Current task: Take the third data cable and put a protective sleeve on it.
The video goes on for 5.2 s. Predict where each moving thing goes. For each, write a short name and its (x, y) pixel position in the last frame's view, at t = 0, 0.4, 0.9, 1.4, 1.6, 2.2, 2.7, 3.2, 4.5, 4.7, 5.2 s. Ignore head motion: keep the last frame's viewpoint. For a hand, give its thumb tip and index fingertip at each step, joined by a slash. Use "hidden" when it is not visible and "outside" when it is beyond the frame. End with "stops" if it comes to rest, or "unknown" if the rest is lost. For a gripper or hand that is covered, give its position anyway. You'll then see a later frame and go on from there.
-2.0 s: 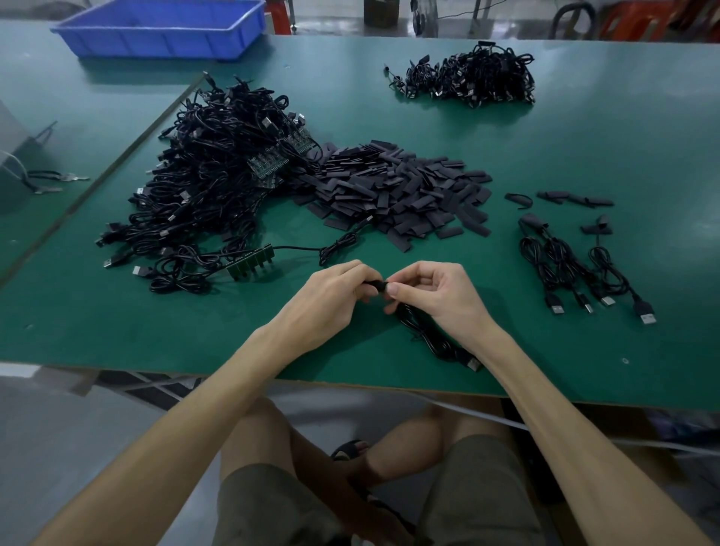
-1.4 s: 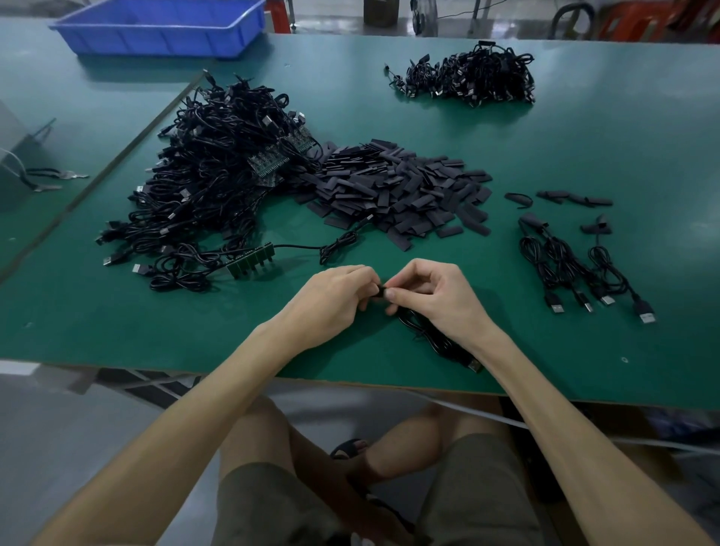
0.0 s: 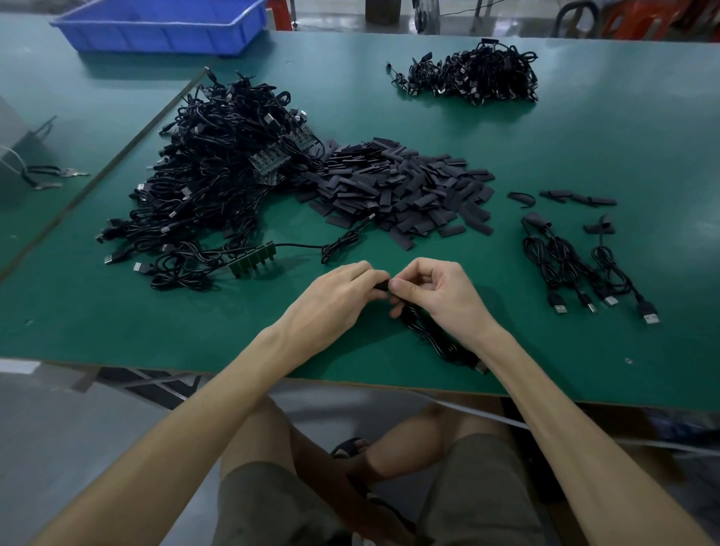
black bundled USB cable: (436, 335) (437, 336) (436, 333) (439, 343) (439, 342) (436, 339) (433, 331) (434, 335) (438, 263) (501, 214) (538, 265)
flat black protective sleeve: (382, 286) (382, 287) (381, 284) (382, 295) (382, 294) (379, 289) (379, 271) (380, 274) (439, 221) (496, 141) (531, 215)
left hand: (379, 289)/(382, 275) (374, 291)/(385, 279) (371, 288)/(382, 281) (363, 298)/(378, 299) (371, 298)/(378, 297) (383, 292)/(381, 289) (364, 259)/(366, 267) (367, 263)/(369, 269) (443, 235)/(440, 240) (504, 204)/(494, 215) (521, 258)/(511, 250)
right hand: (391, 286)/(395, 289) (389, 288)/(394, 290) (388, 286)/(394, 288) (388, 294)/(404, 287) (387, 294)/(405, 288) (387, 288)/(401, 284) (394, 278)/(395, 275) (395, 278)/(397, 281) (435, 244)/(422, 245) (399, 265)/(399, 267) (405, 284)/(396, 268)

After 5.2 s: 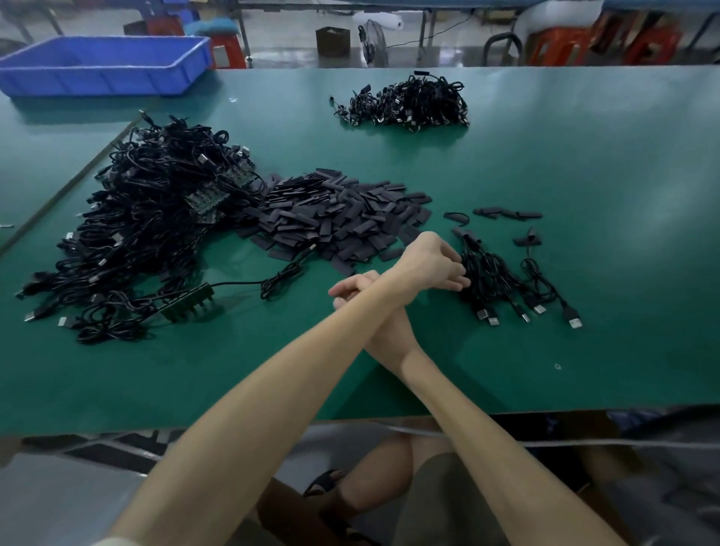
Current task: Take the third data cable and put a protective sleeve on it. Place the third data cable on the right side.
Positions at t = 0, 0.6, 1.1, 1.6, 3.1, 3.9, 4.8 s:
black bundled USB cable: (470, 281) (484, 277) stops
black bundled USB cable: (283, 276) (283, 276) (290, 277) (330, 273) (323, 277) (339, 299) (354, 326)
black bundled USB cable: hidden hidden hidden (278, 284) (266, 287) (247, 272) (247, 272)
circuit board strip with attached cables: (187, 303) (187, 303) (204, 300) (309, 323) (280, 314) (196, 309) (197, 312)
left hand: (457, 275)/(449, 268) (365, 231)/(379, 224) (214, 301)/(210, 301) (329, 309)/(318, 307) (298, 319)/(301, 297) (252, 310)/(237, 295) (338, 257)/(339, 251)
right hand: (349, 311)/(339, 296) (344, 301)/(341, 302) (337, 300)/(334, 298) (332, 315)/(327, 305) (361, 279)/(364, 275) (409, 267)/(396, 263) (381, 262)/(372, 269)

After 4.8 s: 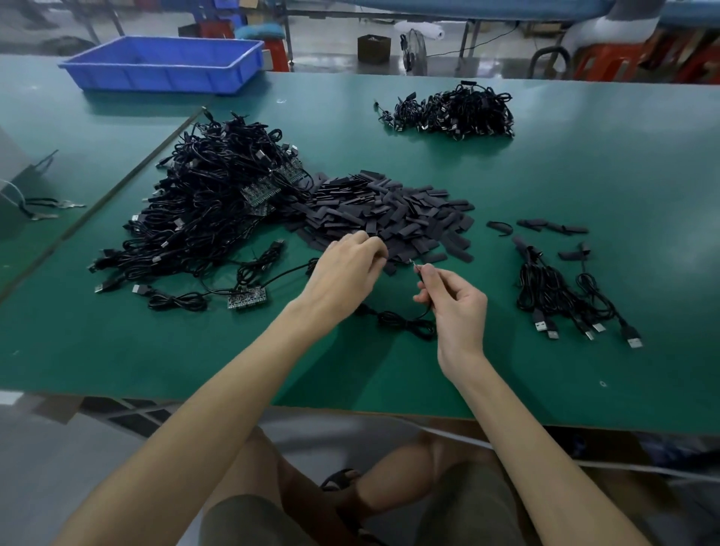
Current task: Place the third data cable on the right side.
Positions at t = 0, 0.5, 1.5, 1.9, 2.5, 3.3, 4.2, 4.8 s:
black bundled USB cable: (403, 323) (394, 330) (404, 350) (412, 349) (413, 351) stops
flat black protective sleeve: hidden hidden (379, 286) (364, 278) (365, 281) (368, 293) stops
left hand: (382, 257)/(383, 252) (379, 238)/(373, 240) (383, 289)/(375, 287) (359, 286)/(361, 285) (360, 286)/(362, 278) (355, 295)/(365, 288) (360, 297)/(366, 287) (361, 297)/(367, 285)
right hand: (425, 265)/(416, 271) (408, 274)/(403, 268) (393, 284)/(394, 284) (394, 285)/(387, 272) (385, 290)/(385, 281) (386, 296)/(385, 284) (388, 294)/(388, 284) (383, 294)/(380, 287)

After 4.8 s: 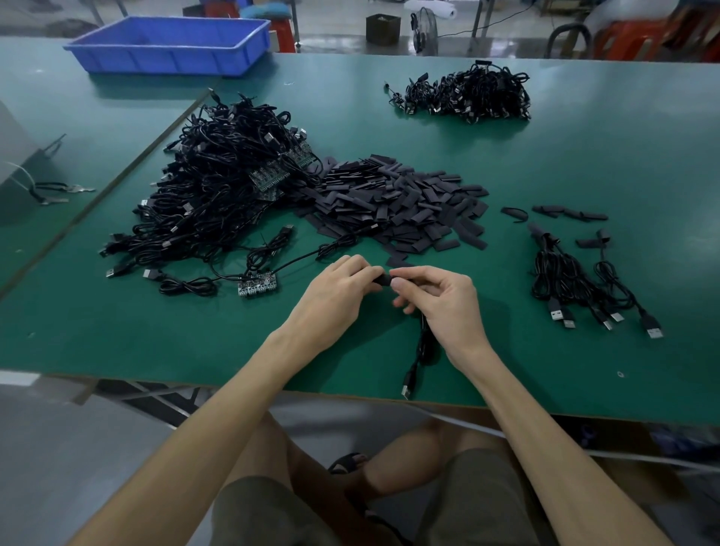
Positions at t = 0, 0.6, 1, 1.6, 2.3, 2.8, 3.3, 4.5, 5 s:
black bundled USB cable: (428, 343) (434, 350) (438, 353) (439, 355) (440, 357) (442, 358) (443, 360) (436, 346) (435, 347)
flat black protective sleeve: (382, 279) (385, 285) (388, 287) (389, 287) (389, 292) (390, 293) (389, 295) (386, 285) (387, 289)
left hand: (373, 284)/(379, 272) (369, 287)/(382, 277) (373, 289)/(385, 278) (377, 287)/(385, 278) (375, 294)/(386, 285) (368, 289)/(388, 285) (379, 297)/(389, 288) (361, 287)/(382, 280) (363, 293)/(385, 283)
right hand: (395, 282)/(393, 274) (399, 286)/(394, 274) (401, 287)/(396, 275) (402, 287)/(397, 275) (397, 290)/(395, 274) (398, 290)/(394, 280) (397, 292)/(393, 282) (399, 288)/(397, 284) (395, 292)/(394, 290)

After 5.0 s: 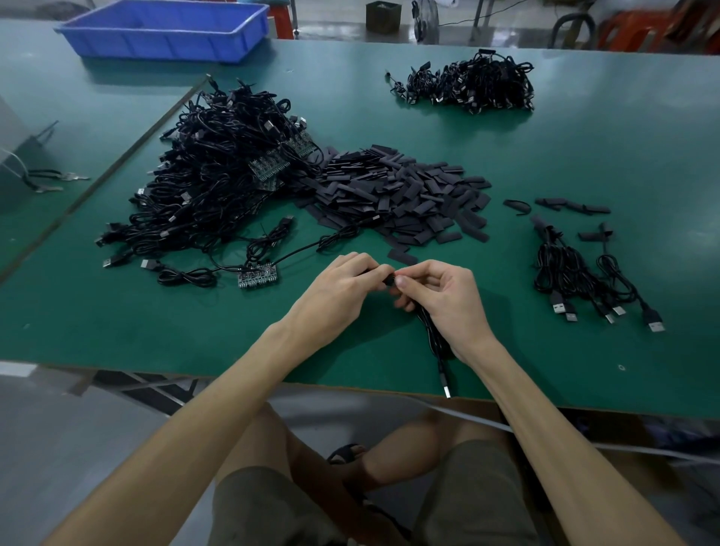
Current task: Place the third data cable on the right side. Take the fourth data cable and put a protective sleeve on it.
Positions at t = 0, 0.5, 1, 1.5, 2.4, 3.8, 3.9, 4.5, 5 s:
black bundled USB cable: (547, 268) (547, 268) (547, 268) (547, 268) (547, 268) (547, 268) (547, 268) (589, 271) (579, 267)
black bundled USB cable: (436, 337) (430, 336) (431, 338) (432, 337) (434, 336) (528, 273) (529, 273) (569, 277) (559, 276)
circuit board strip with attached cables: (258, 276) (258, 276) (258, 276) (258, 276) (258, 276) (258, 276) (258, 276) (258, 276) (280, 276)
flat black protective sleeve: (538, 222) (538, 222) (538, 222) (538, 222) (538, 222) (538, 222) (538, 222) (563, 223) (559, 221)
flat black protective sleeve: (388, 278) (384, 273) (389, 276) (382, 272) (381, 270) (510, 224) (510, 224) (521, 229) (518, 228)
bunch of sleeved black USB cables: (586, 277) (586, 277) (586, 277) (586, 277) (586, 277) (586, 277) (586, 277) (619, 277) (615, 275)
left hand: (365, 282)/(386, 272) (358, 276)/(380, 266) (361, 277)/(387, 268) (370, 267)/(373, 265) (369, 263)/(367, 266) (514, 266)/(517, 264) (507, 262)/(515, 260) (551, 277)/(553, 265) (318, 274)/(299, 247)
right hand: (397, 281)/(396, 279) (399, 276)/(395, 274) (398, 278)/(393, 275) (393, 280)/(401, 281) (394, 277)/(401, 280) (384, 272)/(391, 268) (383, 271)/(391, 267) (388, 273)/(392, 269) (388, 273)/(390, 269)

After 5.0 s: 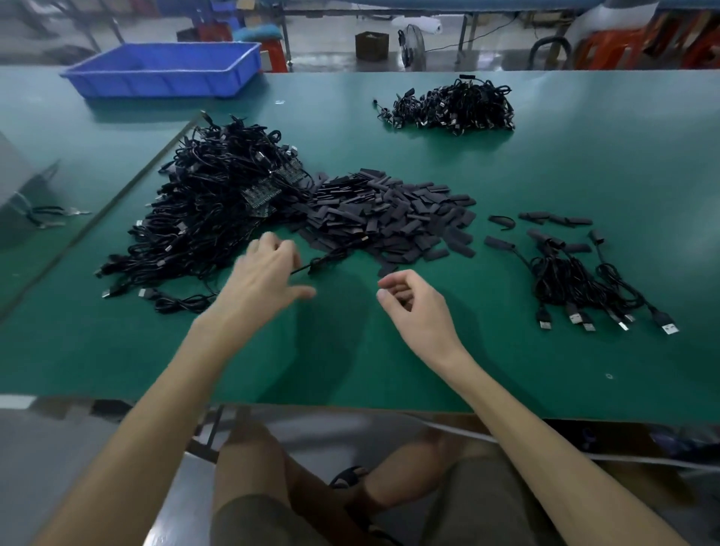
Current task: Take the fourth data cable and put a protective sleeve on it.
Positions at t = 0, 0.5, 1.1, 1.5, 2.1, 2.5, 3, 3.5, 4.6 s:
black bundled USB cable: (330, 258) (363, 264) (397, 264) (397, 261) (396, 253) (401, 251) (397, 261) (385, 305) (394, 325)
circuit board strip with attached cables: (275, 299) (298, 298) (361, 308) (362, 308) (314, 292) (283, 282) stops
left hand: (312, 294)/(293, 269) (309, 273)/(296, 295) (365, 299)/(363, 296) (368, 295)/(362, 297) (299, 285)/(292, 274) (379, 292)/(399, 256) (376, 284)/(380, 237) (400, 307)/(393, 299) (428, 253)/(410, 247)
right hand: (380, 290)/(381, 287) (376, 294)/(376, 288) (369, 310)/(378, 307) (373, 305)/(385, 308) (390, 285)/(389, 277) (387, 289)/(380, 285) (444, 262)/(428, 258) (459, 260)/(439, 255) (444, 261)/(429, 260)

